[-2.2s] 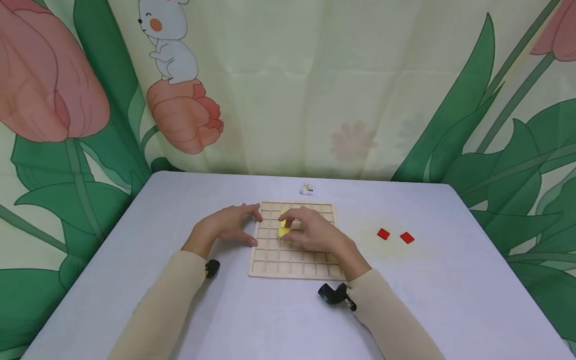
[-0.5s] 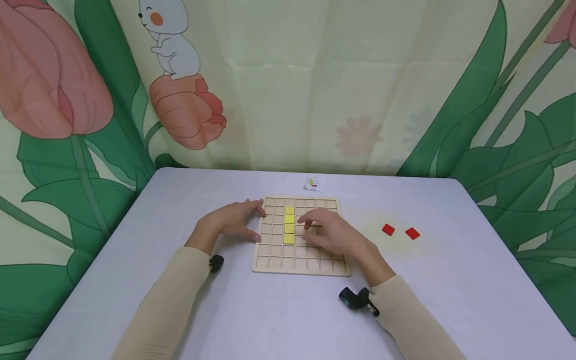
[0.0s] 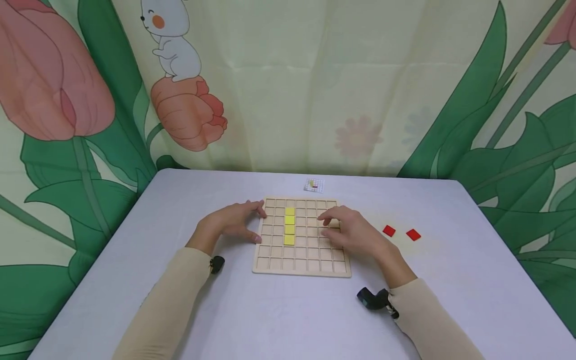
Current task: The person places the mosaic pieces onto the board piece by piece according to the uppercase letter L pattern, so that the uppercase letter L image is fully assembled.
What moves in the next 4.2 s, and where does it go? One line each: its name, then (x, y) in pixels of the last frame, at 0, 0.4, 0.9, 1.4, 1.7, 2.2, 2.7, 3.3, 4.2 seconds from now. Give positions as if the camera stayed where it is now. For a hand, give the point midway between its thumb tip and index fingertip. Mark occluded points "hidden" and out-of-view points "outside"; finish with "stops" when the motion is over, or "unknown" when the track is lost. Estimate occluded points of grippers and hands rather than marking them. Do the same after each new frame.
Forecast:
red square mosaic tile: (389, 231) (389, 231) (389, 231) (389, 231) (389, 231) (389, 231) (391, 227) (380, 220) (341, 220)
right hand: (323, 227) (338, 226) (356, 225) (373, 227) (379, 226) (384, 223) (388, 224) (378, 220) (339, 221)

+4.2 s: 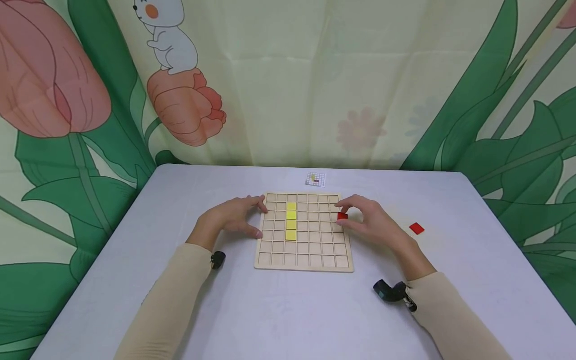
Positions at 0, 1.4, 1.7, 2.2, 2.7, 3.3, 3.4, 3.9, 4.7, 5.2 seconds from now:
red square mosaic tile: (343, 216) (304, 232) stops
right hand: (341, 216) (300, 233) (300, 233) (301, 232) (303, 231) (322, 230) (325, 230) (347, 228) (379, 228) (398, 227)

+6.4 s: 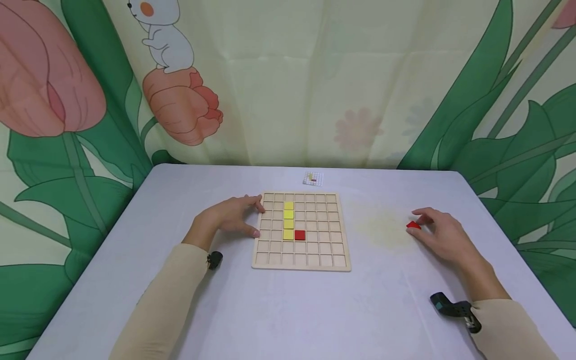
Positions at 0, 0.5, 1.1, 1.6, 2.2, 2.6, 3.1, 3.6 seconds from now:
red square mosaic tile: (413, 225) (400, 223) (377, 220) (355, 218) (328, 222) (314, 227) (311, 232) (310, 234)
right hand: (415, 224) (403, 221) (378, 220) (358, 218) (328, 220) (314, 227) (311, 233) (311, 233)

